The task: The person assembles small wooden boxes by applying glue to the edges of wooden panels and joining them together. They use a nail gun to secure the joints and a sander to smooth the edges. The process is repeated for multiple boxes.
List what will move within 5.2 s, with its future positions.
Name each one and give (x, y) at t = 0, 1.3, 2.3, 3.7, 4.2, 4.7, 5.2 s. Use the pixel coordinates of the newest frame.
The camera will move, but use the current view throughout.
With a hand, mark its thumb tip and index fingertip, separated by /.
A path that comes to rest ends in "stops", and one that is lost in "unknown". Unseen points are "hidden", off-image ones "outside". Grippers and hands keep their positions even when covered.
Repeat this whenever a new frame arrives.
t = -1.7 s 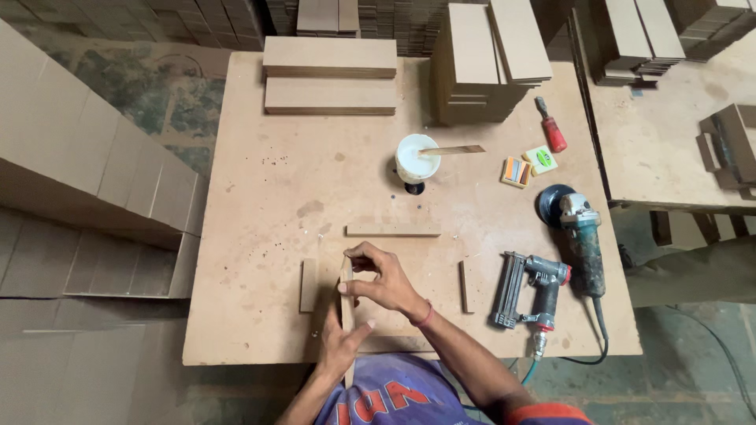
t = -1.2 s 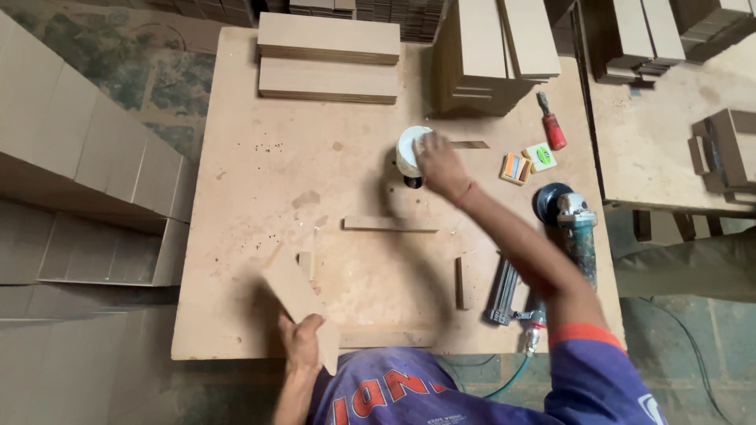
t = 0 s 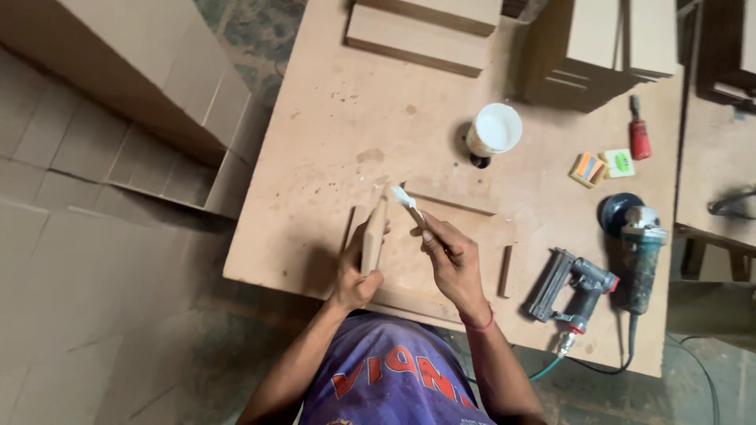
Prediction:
short wooden panel: (374, 236) (365, 226) (346, 229) (353, 218) (356, 220) (348, 210) (426, 225)
short wooden panel: (370, 236) (363, 228) (344, 231) (350, 220) (354, 222) (345, 213) (421, 226)
wooden glue stick: (415, 211) (439, 216) (433, 251) (427, 246) (450, 247) (426, 306) (464, 246)
left hand: (372, 271)/(379, 220) (350, 251)/(370, 207) (329, 252)/(369, 212) (334, 215)/(359, 188) (340, 216)/(362, 186) (352, 222)/(360, 189) (430, 267)/(400, 207)
right hand: (425, 233)/(421, 213) (445, 241)/(434, 212) (465, 269)/(441, 249) (428, 264)/(431, 242) (457, 272)/(453, 248) (430, 328)/(423, 298) (429, 239)/(469, 227)

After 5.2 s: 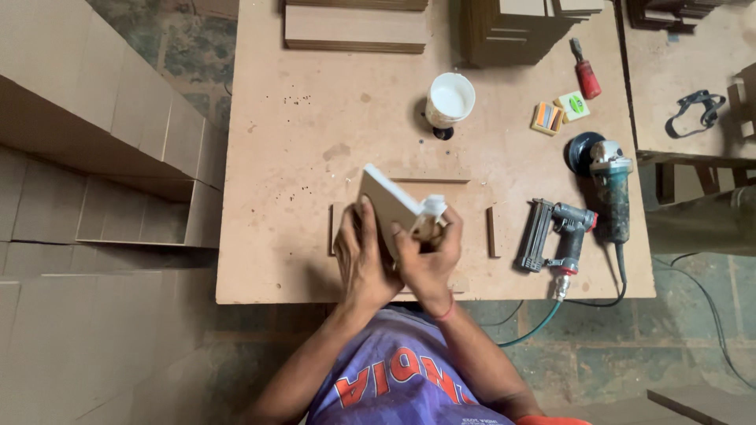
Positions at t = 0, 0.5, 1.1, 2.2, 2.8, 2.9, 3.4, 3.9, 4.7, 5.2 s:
short wooden panel: (390, 213) (370, 223) (341, 201) (349, 217) (492, 208) (522, 212) (532, 216) (536, 226) (510, 209) (510, 209)
short wooden panel: (386, 215) (366, 227) (338, 209) (307, 241) (333, 264) (308, 273) (313, 265) (340, 277) (372, 261) (367, 245)
wooden glue stick: (428, 224) (452, 184) (409, 253) (475, 42) (480, 71) stops
long wooden panel: (356, 25) (356, 25) (356, 25) (356, 25) hidden hidden hidden hidden (373, 43) (358, 109)
left hand: (407, 251)/(359, 204) (358, 237)/(366, 231) (338, 216)/(345, 204) (365, 250)/(357, 244) (334, 268)/(340, 264) (353, 269)/(367, 241) (331, 249)/(343, 219) (367, 275)/(366, 264) (378, 258)/(361, 232) (378, 231)/(355, 216)
right hand: (397, 225)/(431, 202) (450, 198)/(444, 180) (421, 276)/(404, 254) (440, 73)/(440, 59) (492, 216)/(487, 211) (520, 224)/(531, 227) (532, 221)/(542, 218) (544, 214)/(572, 199) (374, 78)/(388, 41) (385, 126)/(377, 115)

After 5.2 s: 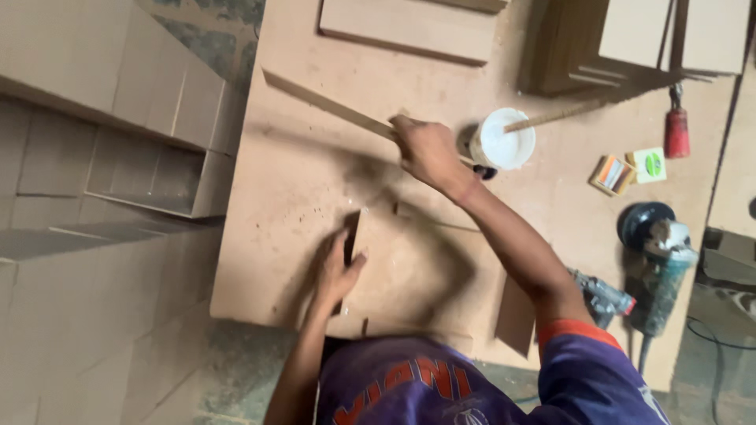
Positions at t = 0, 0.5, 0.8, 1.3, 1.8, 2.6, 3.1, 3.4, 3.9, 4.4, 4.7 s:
short wooden panel: (516, 314) (516, 314) (516, 314) (516, 314) (522, 295) (512, 293) (502, 289) (502, 294) (581, 344) stops
long wooden panel: (372, 124) (451, 223) (443, 221) (446, 227) (449, 225) (446, 223) (440, 221) (505, 252) stops
long wooden panel: (408, 26) hidden hidden hidden hidden hidden hidden hidden outside (333, 46) (534, 203)
left hand: (365, 254)/(344, 227) (353, 234)/(349, 191) (348, 233)/(350, 193) (349, 231)/(351, 196) (350, 230)/(355, 195) (351, 227)/(358, 196) (351, 231)/(358, 195) (351, 227)/(347, 194) (312, 174)/(293, 153) (323, 174)/(306, 152) (328, 190)/(310, 167)
right hand: (403, 143)/(397, 126) (480, 230)/(471, 216) (464, 226)/(462, 220) (486, 235)/(496, 213) (527, 269)/(542, 230) (522, 261)/(529, 230) (520, 256)/(531, 231) (507, 246)/(537, 221) (410, 39)/outside (359, 78)/(362, 57) (485, 231)/(501, 214)

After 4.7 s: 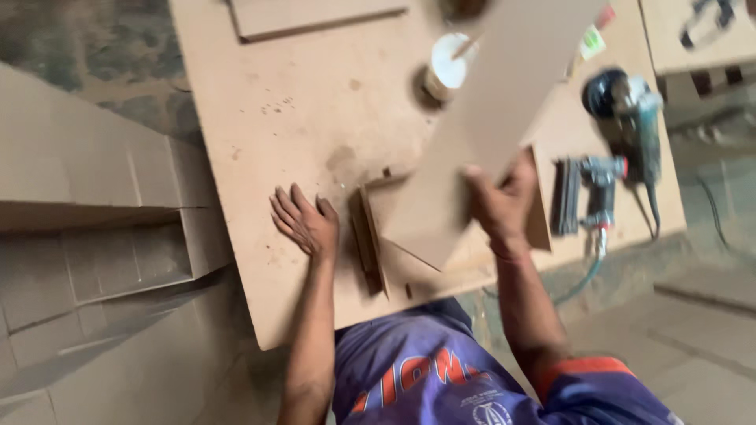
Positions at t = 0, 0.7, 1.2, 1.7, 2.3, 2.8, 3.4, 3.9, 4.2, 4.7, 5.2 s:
short wooden panel: (372, 242) (430, 247) (430, 247) (430, 254) (438, 254) (440, 249) (441, 249) (439, 252) (443, 257) (441, 287) (441, 287)
long wooden panel: (490, 124) (522, 308) (524, 296) (522, 298) (533, 296) (558, 292) (552, 295) (549, 297) (556, 306) (489, 320) (493, 318)
left hand: (318, 201)/(293, 188) (435, 335)/(444, 287) (443, 338)/(443, 297) (444, 339)/(440, 301) (446, 332)/(447, 306) (448, 330)/(451, 300) (444, 310)/(454, 299) (438, 311)/(449, 302) (444, 325)/(454, 300) (578, 324)/(591, 276) (574, 308)/(574, 276)
right hand: (466, 171)/(475, 150) (525, 317)/(534, 305) (521, 301)/(536, 292) (515, 303)/(534, 297) (510, 300)/(553, 300) (481, 320)/(492, 312) (481, 320)/(491, 313) (483, 319)/(490, 313) (505, 330)/(518, 306) (578, 299)/(579, 288) (563, 306)/(561, 292)

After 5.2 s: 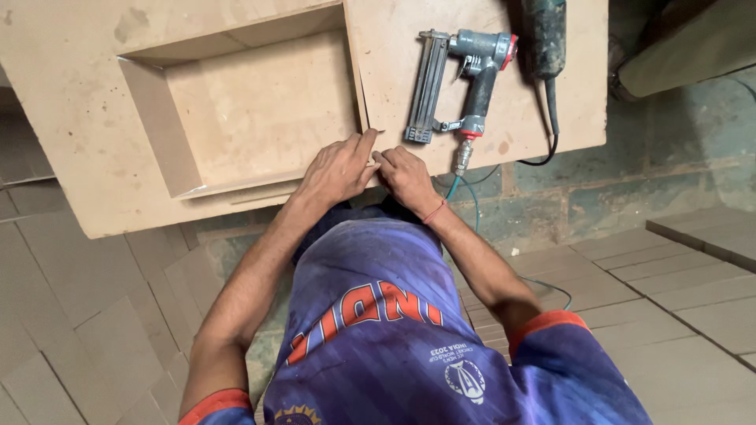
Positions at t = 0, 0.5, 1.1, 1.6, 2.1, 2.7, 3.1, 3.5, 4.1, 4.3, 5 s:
long wooden panel: (278, 179) (282, 181) (286, 179) (287, 181) (284, 176) (281, 177) (254, 199) (251, 199) (245, 197) (243, 197) (255, 187)
pneumatic nail gun: (461, 78) (461, 78) (461, 78) (461, 78) (461, 78) (461, 78) (444, 84) (428, 70) (430, 106) (425, 127) (405, 174)
left hand: (374, 170)/(372, 131) (378, 165)/(378, 131) (376, 166)/(376, 124) (374, 162)/(377, 124) (380, 164)/(373, 117) (372, 164)/(376, 124) (354, 173)/(355, 138) (331, 167)/(322, 136) (338, 160)/(331, 128) (343, 163)/(344, 124) (342, 170)/(347, 131)
right hand: (380, 172)/(375, 155) (385, 167)/(380, 156) (385, 162)/(381, 151) (390, 160)/(382, 150) (387, 161)/(385, 152) (436, 137)/(432, 129) (449, 110)/(467, 96) (432, 105)/(460, 80) (433, 127)/(441, 99) (424, 141)/(422, 128) (406, 187)/(405, 184)

